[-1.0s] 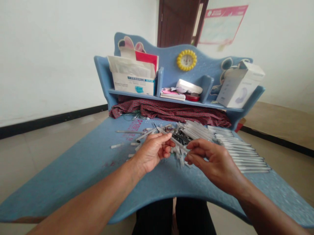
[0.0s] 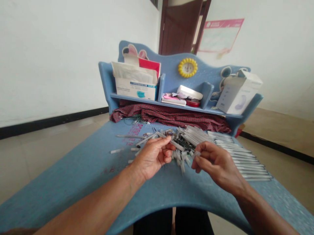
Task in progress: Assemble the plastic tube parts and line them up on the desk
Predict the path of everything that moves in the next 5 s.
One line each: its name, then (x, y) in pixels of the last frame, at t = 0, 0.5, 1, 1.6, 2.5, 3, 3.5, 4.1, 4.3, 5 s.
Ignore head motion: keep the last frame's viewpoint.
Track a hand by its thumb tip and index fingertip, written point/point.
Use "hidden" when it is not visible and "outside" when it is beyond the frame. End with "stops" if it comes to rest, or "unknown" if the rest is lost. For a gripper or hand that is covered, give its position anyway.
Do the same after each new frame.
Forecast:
translucent pen barrel: (171, 141) (172, 142) (172, 145) (180, 175) (177, 171) (175, 168) (167, 146) (169, 142) stops
translucent pen cap: (197, 153) (194, 154) (196, 149) (195, 144) (190, 151) (188, 152) hidden hidden hidden hidden
left hand: (172, 139)/(172, 143) (173, 139)/(173, 145) (174, 142)/(173, 147) (188, 170)/(185, 174) (186, 161)/(186, 170) (184, 159)/(185, 168) (169, 139)/(173, 146) (169, 137)/(171, 142) stops
right hand: (195, 158)/(196, 157) (193, 158)/(197, 154) (196, 153)/(197, 149) (197, 140)/(195, 142) (193, 145)/(191, 147) (193, 144)/(189, 146) (197, 153)/(197, 157) (205, 156)/(203, 157) (203, 155)/(202, 158) (194, 154)/(193, 153)

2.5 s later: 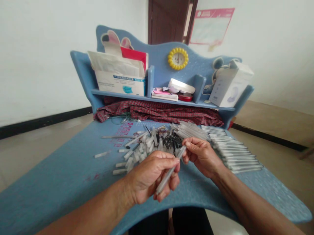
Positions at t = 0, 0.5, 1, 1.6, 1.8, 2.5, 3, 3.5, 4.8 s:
translucent pen barrel: (169, 173) (167, 170) (158, 146) (160, 142) (161, 143) (160, 142) (160, 144) (160, 143) (157, 139)
small black pen end plug: hidden hidden hidden hidden hidden (185, 149) (176, 159) (175, 160) (175, 156)
left hand: (179, 162)/(179, 172) (176, 159)/(177, 169) (160, 139)/(164, 146) (160, 137)/(162, 142) (162, 137)/(163, 142) (159, 138)/(161, 142) (162, 139)/(163, 142) (165, 140)/(163, 145) (165, 139)/(164, 144)
right hand: (186, 143)/(184, 145) (185, 143)/(182, 145) (191, 151)/(190, 155) (198, 153)/(196, 153) (197, 152)/(196, 155) (187, 153)/(186, 151) (177, 165)/(180, 162) (176, 164)/(179, 162) (176, 155)/(174, 167)

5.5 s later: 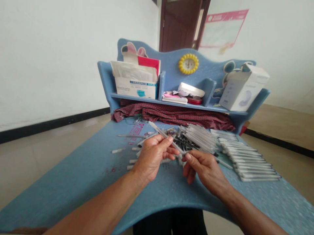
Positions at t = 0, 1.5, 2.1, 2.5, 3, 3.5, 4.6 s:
translucent pen barrel: (167, 138) (170, 139) (173, 141) (216, 137) (227, 134) (223, 134) hidden
translucent pen barrel: (224, 163) (224, 163) (224, 163) (224, 163) (224, 163) (224, 163) (214, 155)
left hand: (175, 139)/(174, 143) (178, 141)/(178, 145) (186, 149)/(186, 147) (192, 156)/(190, 153) (192, 160)/(190, 161) (193, 162)/(190, 163) (189, 157)/(187, 161)
right hand: (184, 156)/(185, 164) (187, 152)/(186, 165) (182, 160)/(182, 160) (231, 141)/(229, 144) (248, 137)/(244, 139) (243, 140)/(237, 141) (227, 160)/(225, 161)

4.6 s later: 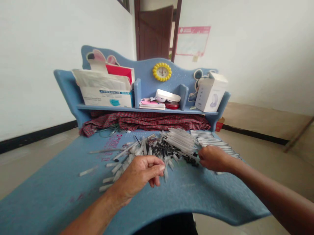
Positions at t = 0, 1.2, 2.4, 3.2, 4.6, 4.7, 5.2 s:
translucent pen barrel: (193, 157) (158, 162) (157, 163) (155, 162) (153, 160) (153, 160) (149, 155)
left hand: (166, 167)/(166, 170) (160, 157)/(159, 161) (160, 158)/(159, 163) (159, 157)/(157, 163) (156, 155)/(155, 161) (156, 155)/(155, 161) (149, 150)/(148, 155)
right hand: (205, 160)/(204, 162) (199, 175)/(198, 173) (183, 164)/(186, 166) (187, 154)/(187, 155) (184, 155)/(186, 156) (184, 154)/(186, 155) (199, 156)/(201, 160)

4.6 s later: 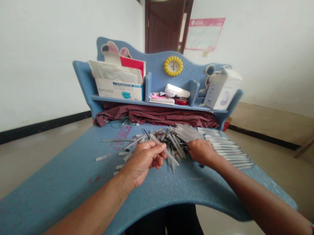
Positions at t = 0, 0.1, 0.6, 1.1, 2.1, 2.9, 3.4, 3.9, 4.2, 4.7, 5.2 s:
translucent pen barrel: (165, 150) (165, 150) (161, 145) (160, 144) (159, 143) (160, 138) (161, 141) (163, 143) stops
thin pen ink refill: hidden hidden (192, 146) (191, 159) (184, 157) hidden hidden hidden hidden hidden hidden
small black pen end plug: hidden hidden hidden hidden hidden hidden (194, 159) (178, 153) (179, 154) (180, 156) (179, 158)
left hand: (167, 146)/(165, 152) (167, 146)/(165, 152) (159, 141)/(158, 146) (157, 140)/(156, 143) (157, 141)/(157, 144) (155, 137)/(158, 139) (156, 138)/(158, 141) (158, 139)/(160, 142) (160, 140)/(162, 144) (162, 140)/(161, 146) (162, 141)/(161, 147)
right hand: (191, 149)/(192, 150) (191, 148)/(193, 150) (207, 150)/(209, 155) (208, 166)/(212, 175) (198, 163)/(203, 173) (208, 163)/(209, 165) (199, 163)/(197, 166) (180, 159)/(177, 160) (181, 159)/(177, 161) (180, 160)/(179, 164) (180, 161)/(179, 167)

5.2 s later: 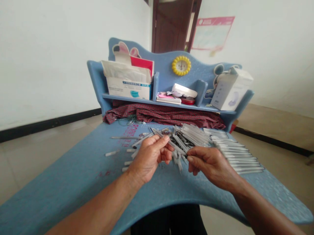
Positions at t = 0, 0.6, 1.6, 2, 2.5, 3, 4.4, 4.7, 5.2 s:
translucent pen barrel: (170, 142) (169, 142) (169, 142) (170, 142) (170, 141) (170, 142) (174, 145) (175, 148) (176, 151)
small black pen end plug: (187, 156) (184, 154) (187, 156) (186, 155) (186, 155) hidden (176, 168) (168, 169) (168, 173)
left hand: (170, 138)/(169, 144) (170, 139)/(169, 145) (169, 138)/(170, 145) (170, 138)/(170, 146) (170, 138)/(170, 146) (172, 139)/(172, 146) (180, 148)/(178, 154) (181, 149)/(179, 154) (181, 153)/(180, 160)
right hand: (187, 159)/(187, 165) (185, 159)/(184, 165) (184, 160)/(185, 158) (184, 157)/(185, 161) (184, 156)/(185, 162) (187, 153)/(185, 164) (215, 179)/(214, 184) (215, 184)/(214, 188) (211, 183)/(210, 187)

